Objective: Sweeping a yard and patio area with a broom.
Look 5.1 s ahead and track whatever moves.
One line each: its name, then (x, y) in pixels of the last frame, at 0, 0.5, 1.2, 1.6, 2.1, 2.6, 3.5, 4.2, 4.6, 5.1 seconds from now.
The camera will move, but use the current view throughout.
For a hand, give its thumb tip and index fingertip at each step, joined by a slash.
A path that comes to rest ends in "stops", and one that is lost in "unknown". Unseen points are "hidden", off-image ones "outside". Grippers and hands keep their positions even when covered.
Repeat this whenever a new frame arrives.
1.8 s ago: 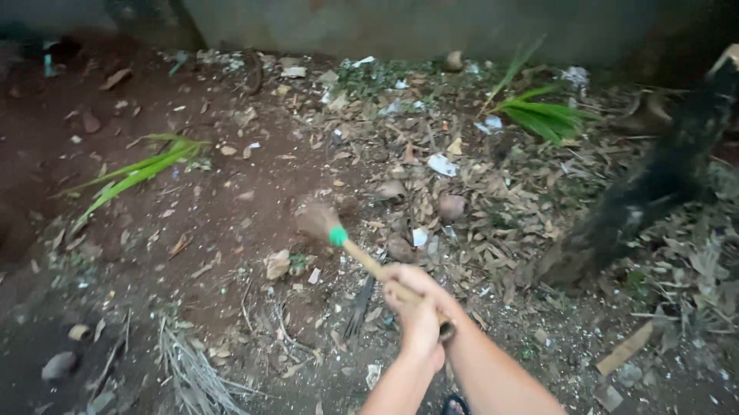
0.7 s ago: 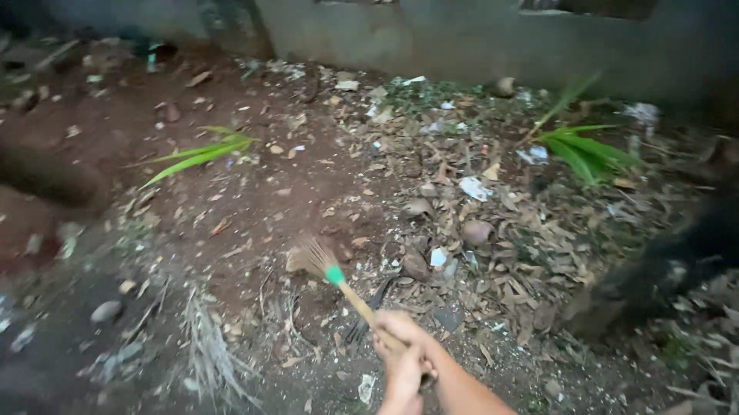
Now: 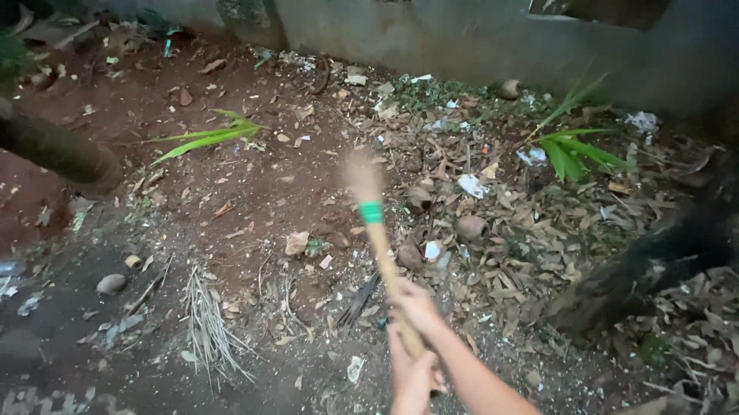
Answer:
stick broom with bamboo handle and green band: (380, 247) (364, 335) (396, 270) (329, 380) (443, 275) (340, 367) (436, 278) (501, 264) (464, 274) (457, 291)
left hand: (435, 355)/(412, 324) (399, 381)/(398, 378) (448, 390)/(423, 343) (390, 413)/outside outside/(442, 364) (428, 412)/(423, 406) outside/(489, 374) (501, 358)/(498, 345) (598, 350)/(568, 330) (509, 306)/(512, 311)
right hand: (392, 299)/(388, 280) (368, 350)/(368, 358) (407, 323)/(404, 303) outside (436, 330)/(435, 316) outside (465, 349)/(454, 316) (480, 293)/(483, 293) (501, 303)/(489, 297) (462, 284)/(459, 293)

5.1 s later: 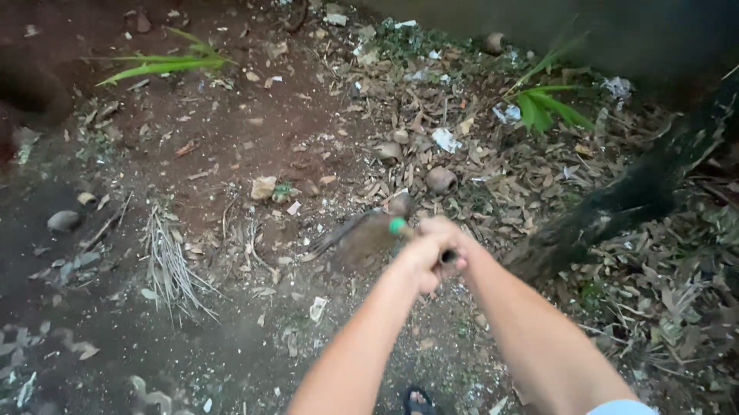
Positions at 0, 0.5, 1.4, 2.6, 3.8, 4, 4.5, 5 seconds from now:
stick broom with bamboo handle and green band: (408, 233) (419, 151) (437, 183) (474, 268) (542, 219) (560, 178) (484, 136) (378, 154)
left hand: (450, 242)/(453, 246) (424, 213)/(425, 219) (446, 207)/(449, 217) (485, 279)/(487, 282) (545, 226)/(554, 229) (557, 196)/(567, 201) (489, 142)/(505, 160) (383, 170)/(396, 184)
right hand: (415, 229)/(411, 238) (407, 177)/(410, 182) (428, 196)/(428, 202) (524, 304)/(515, 317) (609, 247)/(616, 253) (595, 239)/(594, 226) (490, 138)/(496, 148) (355, 162)/(371, 170)

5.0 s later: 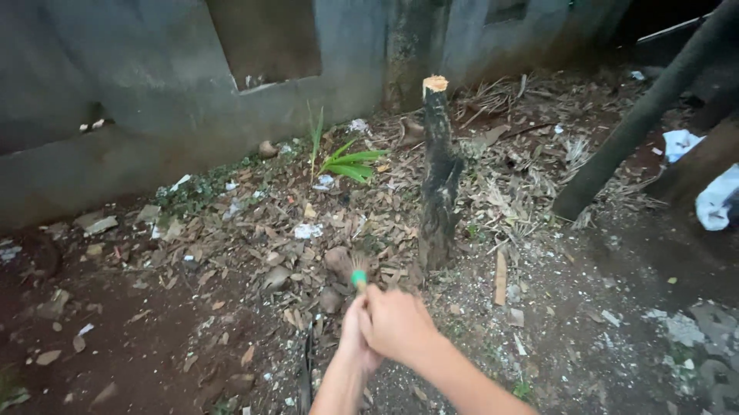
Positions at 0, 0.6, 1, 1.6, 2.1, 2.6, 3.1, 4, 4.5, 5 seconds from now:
stick broom with bamboo handle and green band: (360, 285) (337, 338) (312, 321) (333, 380) (319, 395) (328, 385) (333, 386) (253, 346) outside (297, 399)
left hand: (365, 291)/(385, 291) (345, 351)/(356, 355) (304, 343)/(328, 348) (332, 409)/(361, 414) outside outside outside/(275, 414) outside outside unknown
right hand: (365, 307)/(374, 301) (341, 368)/(345, 351) (314, 355)/(320, 330) (348, 412)/(352, 408) outside/(351, 413) outside outside (232, 403)/(251, 388) outside outside

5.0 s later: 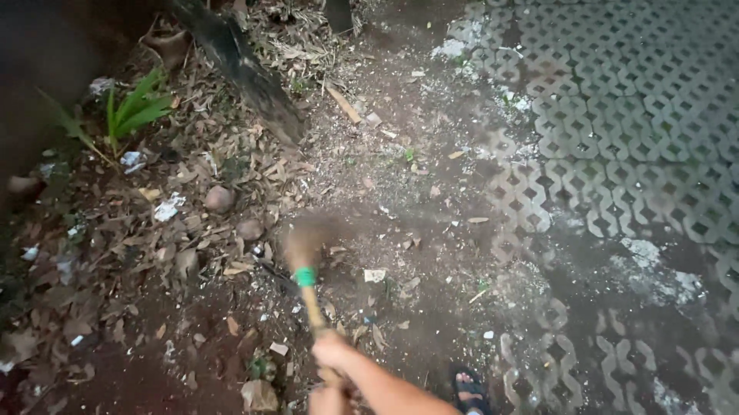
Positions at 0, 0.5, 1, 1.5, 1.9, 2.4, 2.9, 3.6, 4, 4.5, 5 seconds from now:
stick broom with bamboo handle and green band: (311, 301) (356, 239) (348, 258) (211, 254) (290, 280) (76, 243) (244, 268) (166, 208) (323, 189) (228, 162) (311, 177)
right hand: (318, 351)/(316, 351) (350, 238)/(351, 246) (321, 260)/(315, 263) (216, 272)/(215, 276) (238, 291)/(241, 291) (96, 297)/(94, 297) (220, 287)/(220, 294) (176, 266)/(177, 265) (290, 222)/(296, 224) (245, 214)/(241, 207) (286, 215)/(288, 217)

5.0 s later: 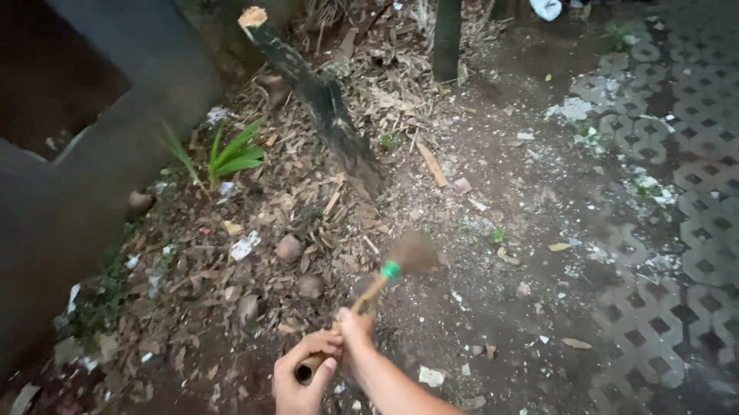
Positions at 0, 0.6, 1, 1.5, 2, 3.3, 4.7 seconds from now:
stick broom with bamboo handle and green band: (374, 290) (311, 246) (384, 245) (347, 225) (345, 248) (331, 286) (258, 221)
left hand: (330, 361)/(330, 354) (379, 328)/(373, 321) (344, 317)/(345, 313) (386, 298)/(376, 284) (351, 336)/(344, 335) (322, 362)/(314, 359) (313, 326)/(298, 329)
right hand: (339, 314)/(341, 318) (322, 287)/(320, 285) (353, 272)/(353, 271) (346, 263)/(348, 263) (329, 286)/(332, 285) (312, 318)/(315, 316) (267, 260)/(269, 266)

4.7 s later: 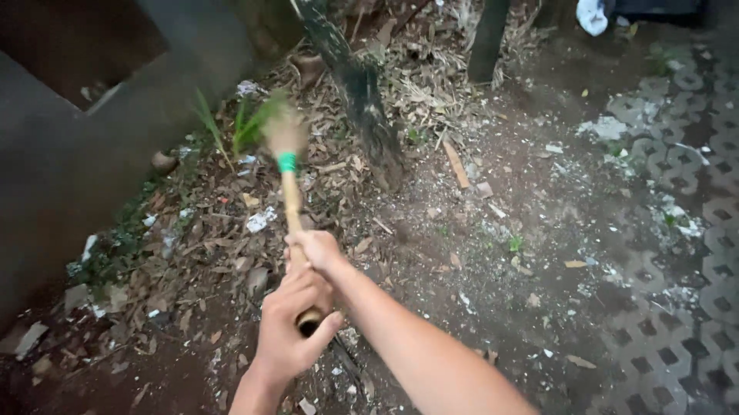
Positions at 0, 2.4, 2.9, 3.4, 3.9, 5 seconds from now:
stick broom with bamboo handle and green band: (291, 196) (348, 243) outside outside (388, 274) outside
left hand: (340, 311)/(324, 311) (440, 379)/(420, 374) outside/(392, 405) outside (423, 290)/(428, 288) outside
right hand: (290, 237)/(291, 243) (459, 249)/(437, 240) (453, 380)/(421, 373) outside (441, 309)/(436, 311) outside

